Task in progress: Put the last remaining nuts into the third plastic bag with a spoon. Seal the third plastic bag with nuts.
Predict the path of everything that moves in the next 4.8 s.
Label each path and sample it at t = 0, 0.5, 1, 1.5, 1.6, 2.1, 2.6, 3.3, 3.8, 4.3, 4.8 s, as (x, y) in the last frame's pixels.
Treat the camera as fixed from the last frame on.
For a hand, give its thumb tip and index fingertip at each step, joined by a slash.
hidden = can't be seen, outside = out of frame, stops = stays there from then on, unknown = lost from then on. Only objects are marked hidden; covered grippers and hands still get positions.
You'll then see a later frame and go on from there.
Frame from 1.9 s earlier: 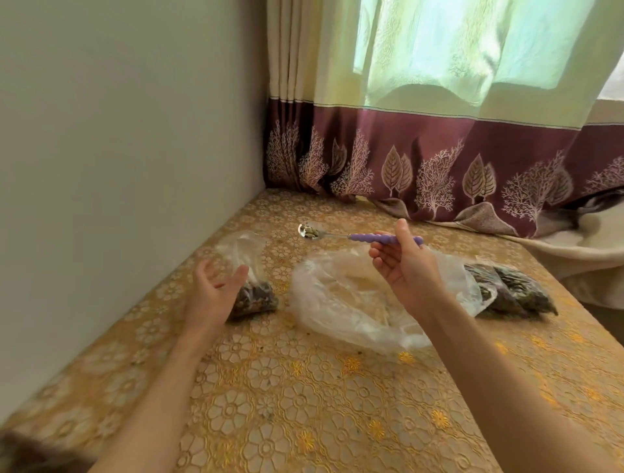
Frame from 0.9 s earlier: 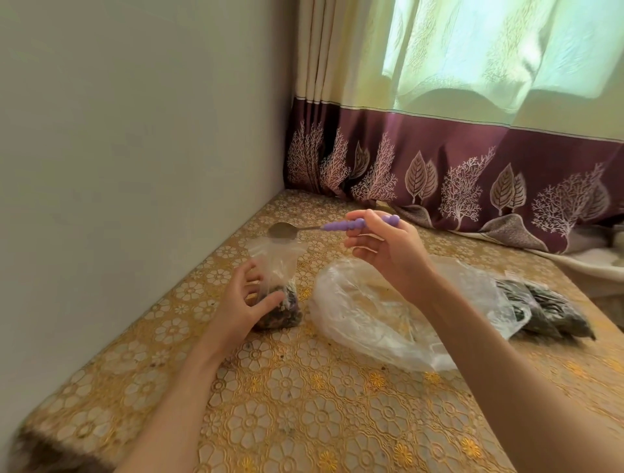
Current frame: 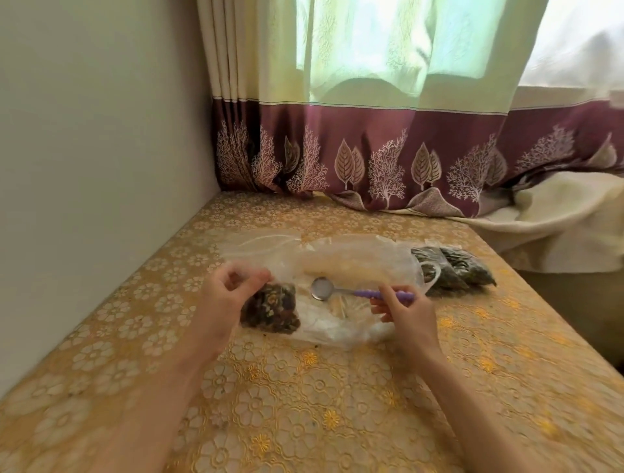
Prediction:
metal spoon with purple handle: (361, 294) (369, 312) stops
half-full zip bag of nuts: (267, 295) (344, 322) (327, 318) (337, 328) (338, 328) (356, 334) (362, 335) (364, 335) (363, 338) stops
left hand: (268, 277)/(266, 281) (341, 286)/(334, 292) (307, 260)/(315, 267) (322, 269)/(332, 268) (323, 269)/(332, 271) (328, 281)/(334, 282) (332, 286)/(332, 285) (338, 288)/(341, 287) (346, 296)/(342, 296) (342, 295)/(351, 296) (350, 305)/(359, 307)
right hand: (380, 284)/(381, 289) (373, 288)/(368, 292) (330, 331)/(329, 312) (342, 310)/(340, 295) (356, 303)/(347, 296) (388, 287)/(376, 283) (397, 287)/(383, 288) (391, 288)/(384, 291) (379, 290)/(377, 295) (371, 297)/(374, 299) (365, 302)/(366, 303)

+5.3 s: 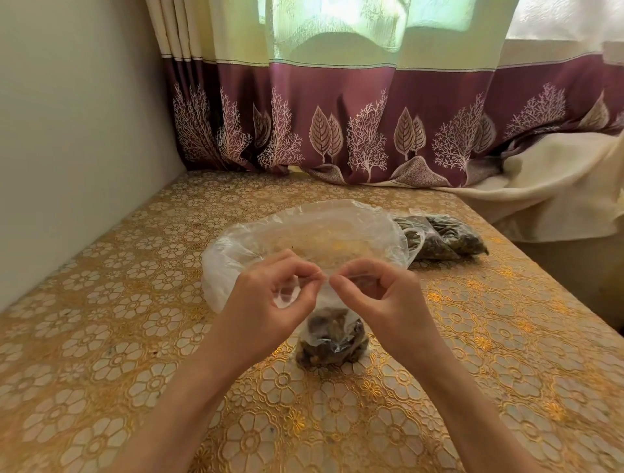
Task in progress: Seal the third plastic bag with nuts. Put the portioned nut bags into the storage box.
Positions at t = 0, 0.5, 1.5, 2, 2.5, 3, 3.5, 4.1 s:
half-full zip bag of nuts: (331, 327) (332, 329) (326, 286) (314, 264) (315, 231) (365, 206) outside hidden
full zip bag of nuts: (421, 239) (421, 239) (421, 239) (411, 231) (422, 222) outside hidden hidden
left hand: (322, 284)/(325, 284) (333, 289)/(325, 285) (313, 261)/(321, 262) (302, 236)/(312, 256) (302, 211)/(309, 226) (345, 167)/(347, 215) outside unknown
right hand: (324, 283)/(326, 281) (322, 285)/(322, 282) (438, 224)/(430, 214) (412, 212)/(411, 219) (423, 222)/(423, 217) outside unknown

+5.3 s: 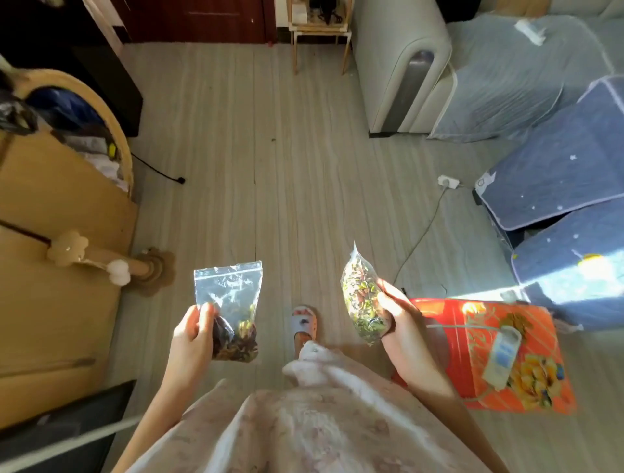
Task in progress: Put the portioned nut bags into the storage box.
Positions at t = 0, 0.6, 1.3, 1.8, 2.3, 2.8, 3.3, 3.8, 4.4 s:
half-full zip bag of nuts: (231, 315) (259, 131) outside outside outside outside outside outside outside
full zip bag of nuts: (363, 295) (356, 122) outside outside outside outside outside outside outside
left hand: (209, 304)/(219, 319) (240, 129)/(248, 143) outside outside outside outside outside outside outside
right hand: (375, 296)/(365, 283) (366, 121)/(361, 109) outside outside outside outside outside outside outside

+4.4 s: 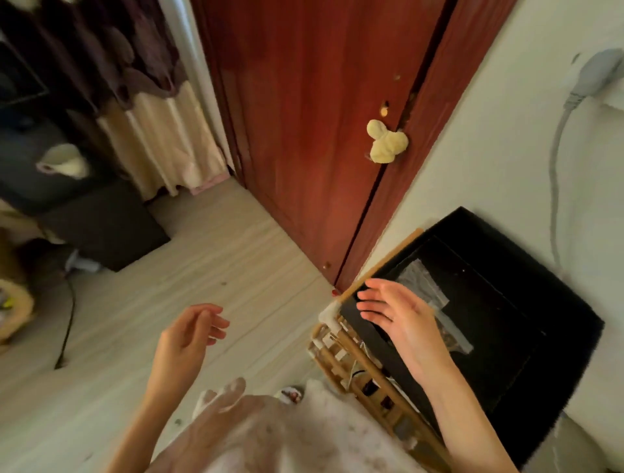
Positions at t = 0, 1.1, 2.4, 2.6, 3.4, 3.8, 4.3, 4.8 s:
left hand: (208, 311)/(225, 311) outside unknown
right hand: (380, 285)/(363, 283) outside unknown

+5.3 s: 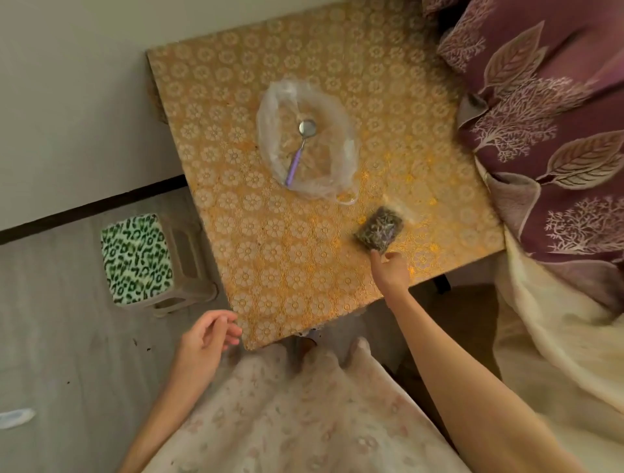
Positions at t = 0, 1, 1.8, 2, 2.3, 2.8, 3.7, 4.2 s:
full zip bag of nuts: (381, 227) (383, 334) outside outside outside outside hidden hidden
left hand: (224, 318)/(239, 319) (267, 272)/(276, 278) outside outside outside outside unknown
right hand: (375, 249)/(387, 254) (375, 335)/(399, 337) outside outside outside outside unknown

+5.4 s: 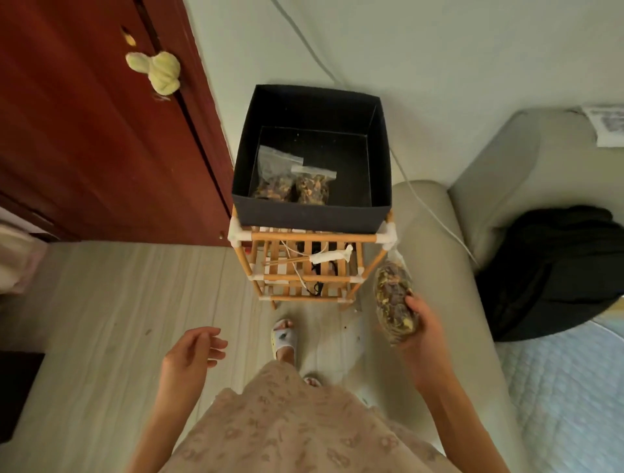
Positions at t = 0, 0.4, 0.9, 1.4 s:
full zip bag of nuts: (395, 300) (375, 165) (345, 173) (343, 192)
left hand: (201, 333)/(219, 333) (212, 191)/(210, 175) (243, 147)/(242, 132) (240, 148)/(240, 131)
right hand: (402, 300)/(388, 288) (382, 165)/(374, 158) (340, 174)/(365, 153) (333, 194)/(352, 179)

